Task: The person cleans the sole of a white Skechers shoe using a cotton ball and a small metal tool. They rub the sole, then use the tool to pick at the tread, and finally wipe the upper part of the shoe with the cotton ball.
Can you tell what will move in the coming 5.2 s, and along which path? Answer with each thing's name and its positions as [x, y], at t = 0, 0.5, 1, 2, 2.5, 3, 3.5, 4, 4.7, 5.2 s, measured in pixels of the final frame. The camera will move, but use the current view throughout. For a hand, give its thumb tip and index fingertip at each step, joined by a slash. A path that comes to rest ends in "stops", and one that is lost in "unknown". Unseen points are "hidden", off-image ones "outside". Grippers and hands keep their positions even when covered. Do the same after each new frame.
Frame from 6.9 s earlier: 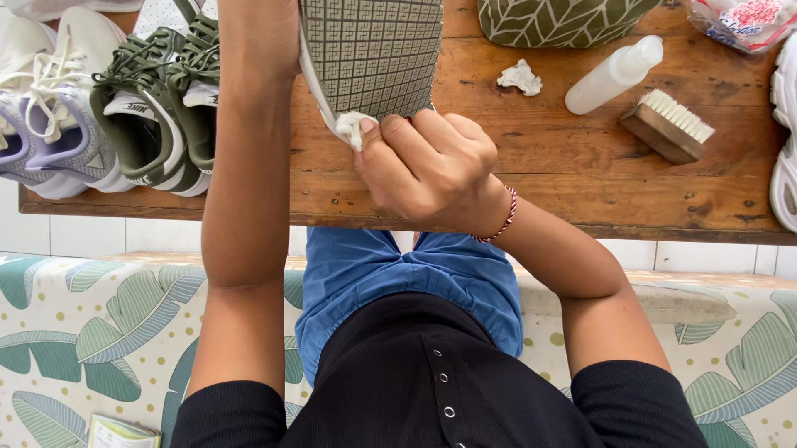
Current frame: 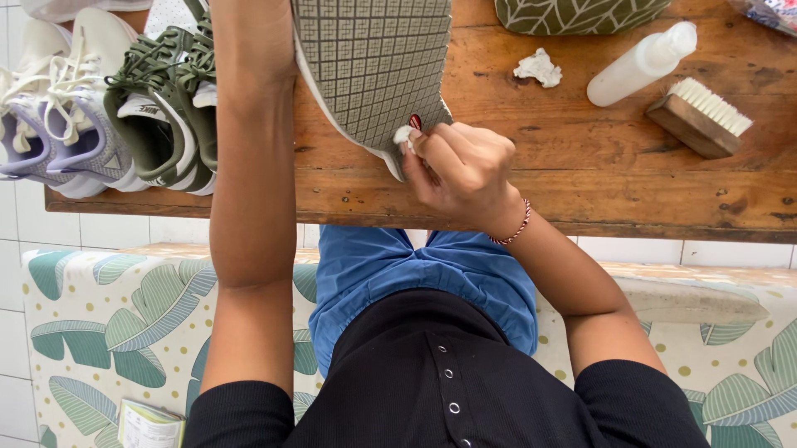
white sneaker with grey sole: hidden [310, 74] [428, 100] [436, 89] [411, 88] [383, 69] [378, 79] [363, 115] [356, 57] [367, 85]
white cotton ball: [406, 137] [545, 97] [614, 50] outside outside outside outside outside [360, 56] outside
right hand: [410, 141]/[423, 159] [552, 100]/[548, 110] [609, 47]/[586, 47] outside outside outside outside/[474, 26] outside/[448, 18] [368, 78]/[400, 110] outside

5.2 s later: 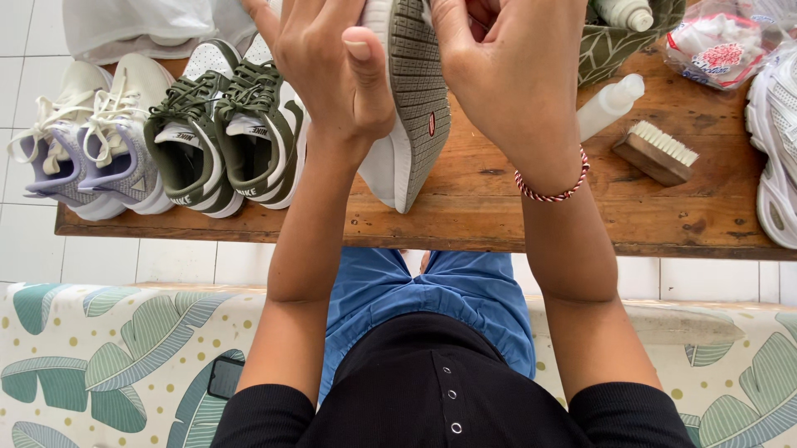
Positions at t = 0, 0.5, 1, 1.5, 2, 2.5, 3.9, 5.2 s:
white sneaker with grey sole: [408, 97] [400, 110] [393, 90] [386, 93] [385, 126] [381, 136] [386, 143] [399, 115]
white cotton ball: [427, 12] [423, 18] [404, 71] [431, 92] [487, 63] [449, 59] [471, 69] [436, 29]
small metal pick tool: hidden hidden hidden hidden hidden [478, 73] [497, 88] hidden
left hand: [358, 45]/[382, 16] [364, 41]/[380, 22] [340, 40]/[361, 62] [314, 20]/[331, 53] [374, 5]/[438, 2] [437, 47]/[428, 69] [480, 84]/[427, 101] [346, 54]/[344, 75]
right hand: outside/[499, 45] [422, 26]/[445, 62] [406, 85]/[423, 111] [432, 99]/[437, 134] [517, 98]/[505, 71] [489, 96]/[479, 27] [490, 96]/[487, 74] [435, 39]/[468, 70]

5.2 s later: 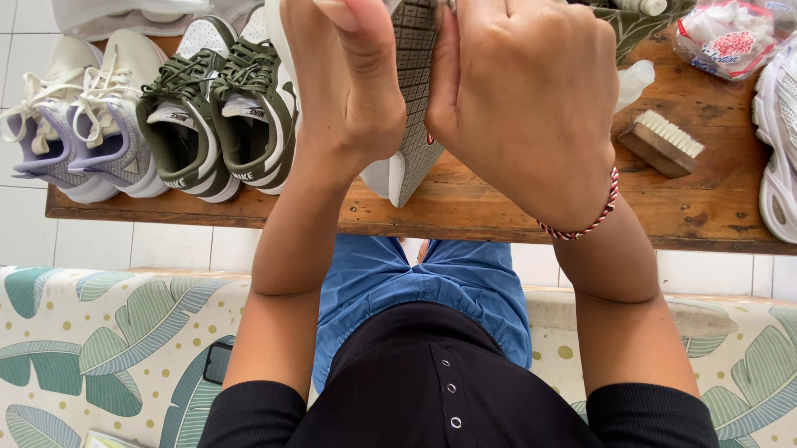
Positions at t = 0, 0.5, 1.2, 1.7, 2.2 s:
white sneaker with grey sole: [408, 93] [394, 64] [393, 90] [406, 94] hidden
white cotton ball: [446, 5] [399, 88] [438, 23] hidden hidden
left hand: [356, 21]/[350, 50] outside/[427, 11] outside/[310, 32] [348, 24]/[347, 59] unknown
right hand: [445, 17]/[479, 50] [401, 110]/[424, 130] [440, 59]/[457, 82] [449, 3]/[484, 45] [421, 4]/[453, 59]

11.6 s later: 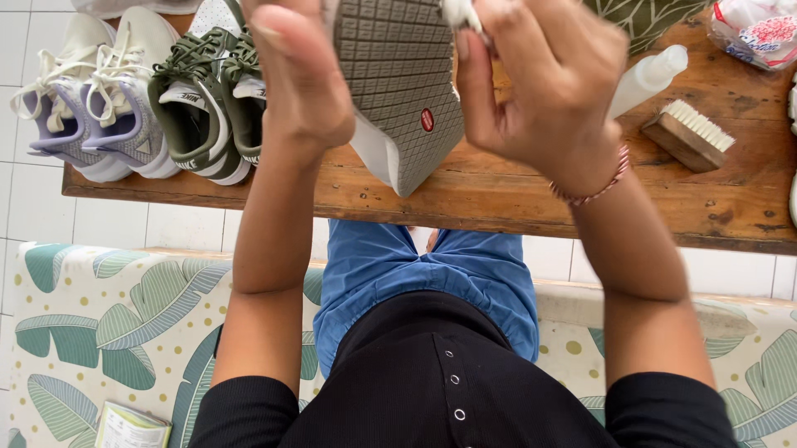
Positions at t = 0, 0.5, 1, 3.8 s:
white sneaker with grey sole: [396, 77] [394, 67] [391, 55] hidden
white cotton ball: [460, 12] outside outside [396, 11]
right hand: [468, 37]/[481, 33] outside [478, 15]/[508, 23] [421, 9]/[447, 33]

